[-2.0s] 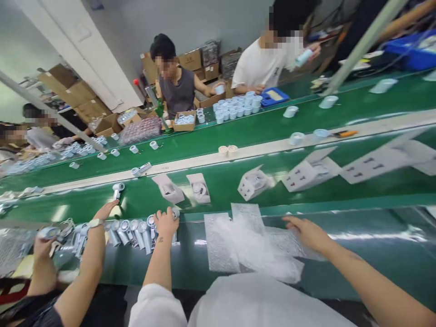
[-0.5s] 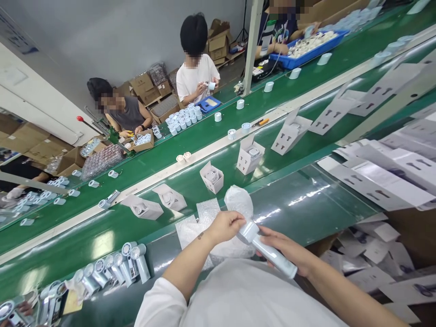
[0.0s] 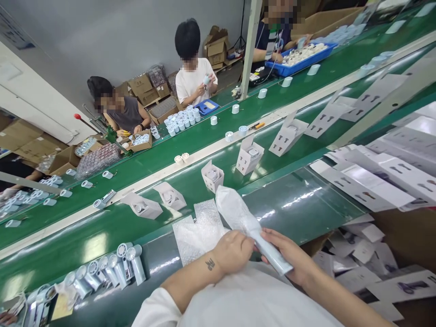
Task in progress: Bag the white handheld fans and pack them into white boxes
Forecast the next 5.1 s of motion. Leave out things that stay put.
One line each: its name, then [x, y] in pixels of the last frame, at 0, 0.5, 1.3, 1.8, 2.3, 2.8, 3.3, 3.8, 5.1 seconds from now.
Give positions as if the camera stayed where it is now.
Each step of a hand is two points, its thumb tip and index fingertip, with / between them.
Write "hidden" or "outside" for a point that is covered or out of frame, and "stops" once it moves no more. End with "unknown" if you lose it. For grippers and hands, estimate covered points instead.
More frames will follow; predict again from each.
white handheld fan: [264, 243] [277, 249] [274, 229] [277, 218] [268, 210] [265, 183] [265, 205] [239, 217] [211, 223]
bubble wrap bag: [235, 211] [237, 222] [264, 229] [270, 221] [261, 215] [257, 185] [254, 201] [230, 212] [215, 215]
white product box: hidden hidden hidden hidden [351, 167] [267, 203] [246, 226] [243, 236] [213, 225]
left hand: [247, 245]/[250, 245] [260, 238]/[265, 231] [258, 224]/[248, 222] [267, 225]/[260, 217] [252, 210]/[241, 210] [246, 196]/[239, 188] [244, 198]/[238, 194] [224, 213]/[220, 213] [156, 262]/[157, 259]
right hand: [257, 235]/[260, 232] [268, 241]/[263, 239] [277, 226]/[277, 225] [283, 186]/[281, 184] [348, 182]/[343, 168] [258, 207]/[261, 189] [250, 221]/[246, 213] [242, 229]/[229, 199] [208, 227]/[201, 207]

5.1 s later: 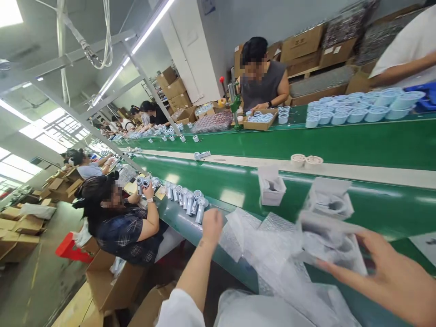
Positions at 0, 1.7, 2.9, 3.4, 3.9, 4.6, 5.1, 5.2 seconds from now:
white handheld fan: [330, 246] [262, 178] stops
white product box: [330, 250] [261, 181] stops
white handheld fan: [201, 209] [290, 280] [313, 287] [363, 295] [417, 303] outside stops
bubble wrap bag: [279, 250] [253, 227] [314, 284] [363, 288] [411, 293] outside stops
white handheld fan: [195, 203] [195, 203] [195, 203] hidden hidden [371, 311] [330, 298] [328, 303]
bubble wrap bag: hidden [272, 231] [272, 231] [272, 231] [272, 231] [279, 222] [299, 238] [297, 237]
left hand: [223, 218]/[223, 216] [258, 240]/[260, 245] [283, 273]/[287, 259] unknown
right hand: [304, 244]/[309, 219] [279, 261]/[273, 253] unknown

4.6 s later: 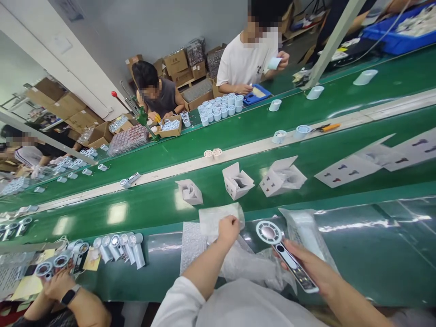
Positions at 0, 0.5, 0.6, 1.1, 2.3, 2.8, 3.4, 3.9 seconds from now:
white handheld fan: [286, 254] [270, 269] [270, 275] [271, 289] [281, 272] [271, 259] [269, 252] [257, 269]
bubble wrap bag: [219, 221] [235, 237] [234, 238] [243, 237] [279, 285] [272, 281] [274, 278] [269, 277]
left hand: [236, 223]/[239, 224] [231, 241]/[231, 245] [229, 241]/[229, 246] [237, 255]/[240, 260] [264, 282]/[269, 285] [258, 269]/[259, 272] [256, 267]/[256, 270] [275, 295]/[257, 258]
right hand: [277, 243]/[275, 242] [259, 257]/[250, 249] [259, 262]/[253, 252] [259, 275]/[261, 265] [296, 300]/[295, 286] [293, 284]/[281, 252] [291, 279]/[274, 247] [280, 282]/[263, 255]

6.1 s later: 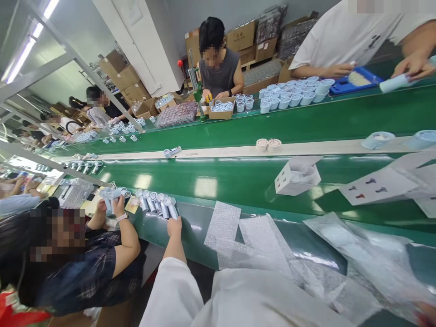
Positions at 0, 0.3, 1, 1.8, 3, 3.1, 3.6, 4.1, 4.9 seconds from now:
white handheld fan: hidden [228, 208] [321, 260] [291, 266] [292, 247] [295, 247] [315, 279] [318, 279] [314, 275]
bubble wrap bag: [262, 239] [262, 239] [262, 239] [262, 239] [261, 241] [262, 241] [292, 231] [294, 234] [278, 226]
bubble wrap bag: [223, 227] [223, 227] [222, 225] [222, 224] [223, 220] [218, 226] [220, 236] stops

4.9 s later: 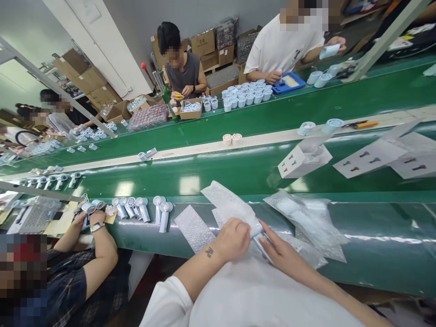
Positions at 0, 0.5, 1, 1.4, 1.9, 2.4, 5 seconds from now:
white handheld fan: [262, 240] [267, 244] [269, 246] [266, 247] [268, 245] [271, 243] [359, 225]
bubble wrap bag: [230, 205] [237, 201] [246, 202] [243, 204] [241, 201] [237, 214] [359, 227]
white handheld fan: [165, 216] [165, 216] [165, 216] [165, 216] [165, 216] [165, 216] [237, 218]
left hand: [247, 235]/[250, 234] [250, 235]/[255, 232] [246, 229]/[244, 219] [243, 230]/[245, 230] [241, 228]/[245, 230] [256, 240]/[257, 240] [209, 258]/[206, 251]
right hand: [258, 241]/[256, 221] [256, 236]/[254, 227] [257, 231]/[258, 223] [257, 234]/[260, 228] [262, 230]/[266, 219] [264, 229]/[266, 220] [239, 226]/[236, 214]

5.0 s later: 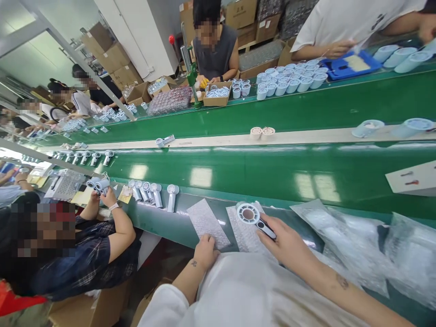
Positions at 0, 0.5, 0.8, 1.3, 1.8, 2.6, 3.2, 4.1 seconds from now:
white handheld fan: [259, 223] [266, 255] [277, 256] [286, 260] [285, 265] [305, 268] [333, 298] [372, 268]
bubble wrap bag: [208, 223] [243, 214] [253, 222] [251, 213] [271, 214] [276, 217] [331, 277] [353, 255]
left hand: [216, 252]/[214, 245] [247, 240]/[246, 235] [240, 222]/[234, 223] [259, 245]/[251, 228] [257, 227]/[254, 231] [273, 244]/[285, 244] [290, 263]/[311, 268] [333, 277]/[345, 283]
right hand: [259, 231]/[256, 217] [266, 258]/[246, 234] [274, 260]/[257, 242] [281, 255]/[269, 231] [275, 257]/[267, 237] [293, 249]/[301, 240] [345, 292]/[358, 317] [394, 269]/[388, 269]

